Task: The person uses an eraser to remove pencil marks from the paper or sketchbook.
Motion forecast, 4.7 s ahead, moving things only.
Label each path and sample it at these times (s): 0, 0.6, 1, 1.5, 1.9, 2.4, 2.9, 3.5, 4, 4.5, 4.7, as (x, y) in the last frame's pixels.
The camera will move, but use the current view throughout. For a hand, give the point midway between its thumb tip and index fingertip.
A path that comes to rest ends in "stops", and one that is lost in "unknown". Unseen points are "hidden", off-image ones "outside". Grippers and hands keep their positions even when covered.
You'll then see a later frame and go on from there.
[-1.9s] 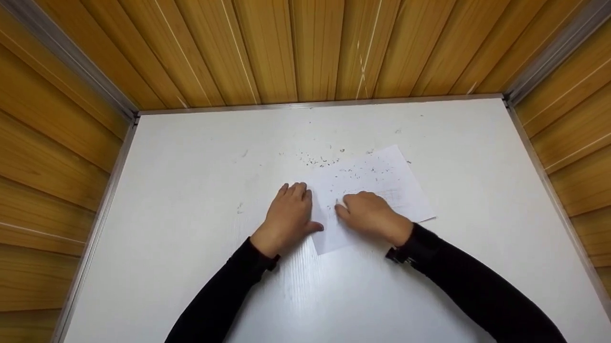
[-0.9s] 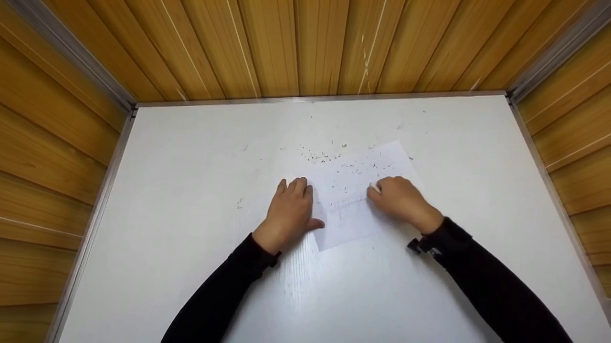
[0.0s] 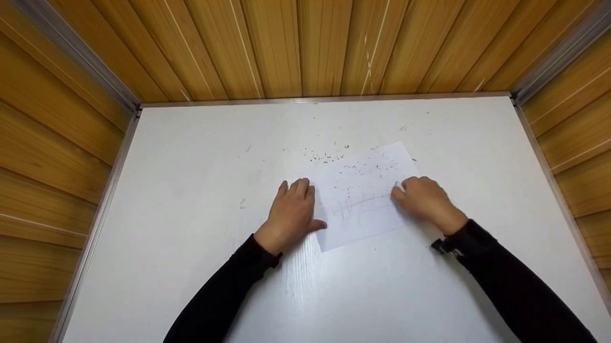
small white eraser: (398, 185) (321, 206) (370, 190) (377, 190) (321, 206) (411, 184) (343, 195) (384, 181) (382, 185) (361, 188) (406, 180)
right hand: (403, 197) (335, 217) (376, 203) (384, 203) (332, 216) (414, 196) (351, 207) (390, 193) (390, 197) (370, 199) (410, 192)

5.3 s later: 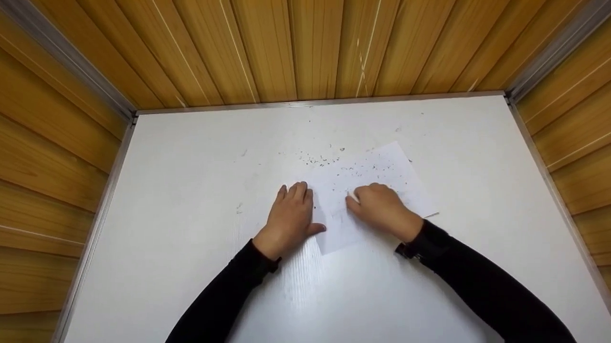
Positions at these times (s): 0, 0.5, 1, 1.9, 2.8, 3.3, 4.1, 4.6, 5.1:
small white eraser: (350, 194) (390, 176) (403, 188) (406, 171) (344, 193) (378, 181) (368, 161) (380, 190) (355, 197)
right hand: (361, 206) (395, 187) (411, 199) (410, 185) (355, 205) (383, 193) (374, 175) (390, 201) (368, 211)

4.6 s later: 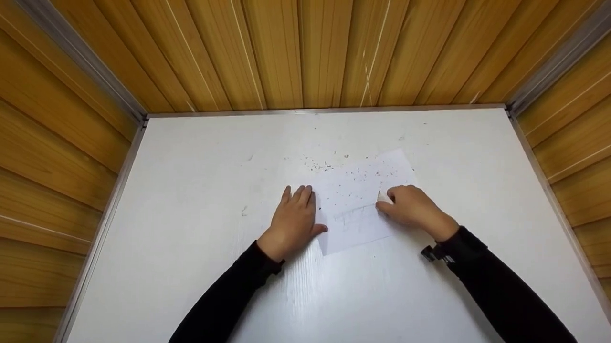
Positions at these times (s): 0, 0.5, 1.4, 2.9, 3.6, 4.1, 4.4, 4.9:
small white eraser: (383, 197) (358, 203) (358, 199) (411, 193) (340, 207) (399, 192) (339, 209) (347, 203)
right hand: (393, 208) (371, 217) (364, 208) (417, 206) (351, 219) (403, 206) (349, 221) (356, 215)

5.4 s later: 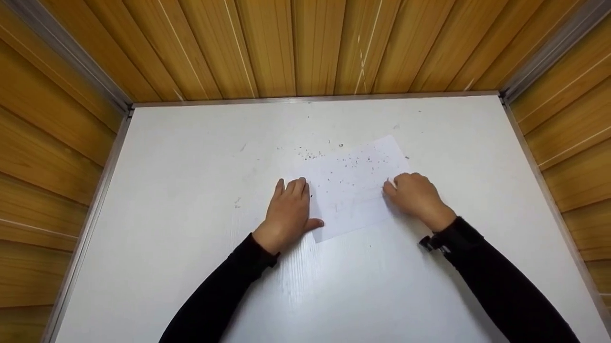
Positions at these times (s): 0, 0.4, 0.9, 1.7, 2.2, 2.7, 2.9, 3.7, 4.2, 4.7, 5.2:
small white eraser: (390, 180) (318, 199) (361, 185) (322, 205) (378, 184) (394, 179) (348, 190) (402, 169) (348, 190) (360, 180) (386, 171)
right hand: (394, 194) (329, 211) (370, 197) (334, 217) (384, 196) (399, 193) (357, 203) (408, 183) (357, 201) (367, 191) (390, 184)

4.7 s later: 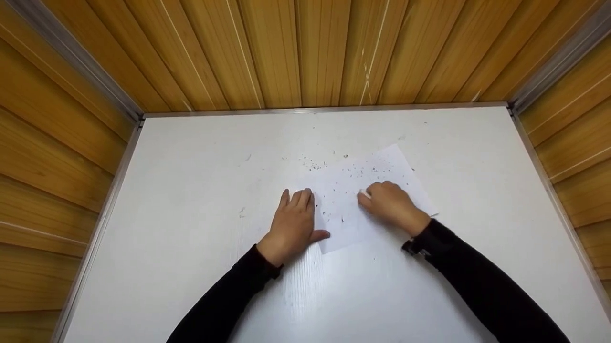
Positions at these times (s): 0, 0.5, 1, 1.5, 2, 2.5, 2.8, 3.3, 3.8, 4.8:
small white eraser: (364, 191) (390, 183) (330, 210) (407, 186) (333, 213) (378, 198) (412, 192) (331, 214) (409, 194) (397, 199)
right hand: (371, 203) (394, 197) (340, 221) (413, 200) (344, 224) (385, 207) (417, 204) (342, 225) (413, 205) (401, 210)

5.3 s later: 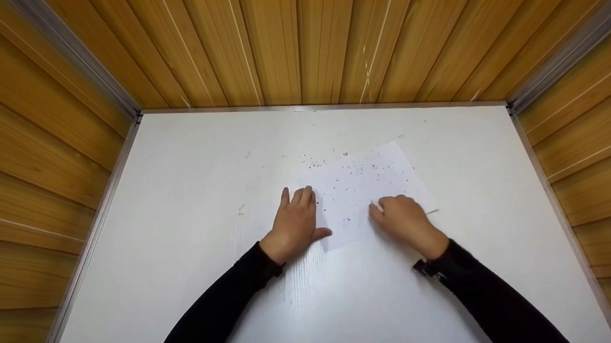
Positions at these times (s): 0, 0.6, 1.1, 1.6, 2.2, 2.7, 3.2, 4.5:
small white eraser: (375, 203) (392, 199) (381, 202) (352, 206) (380, 199) (350, 214) (413, 190) (401, 199)
right hand: (382, 215) (397, 210) (388, 213) (362, 218) (387, 212) (360, 225) (418, 202) (407, 212)

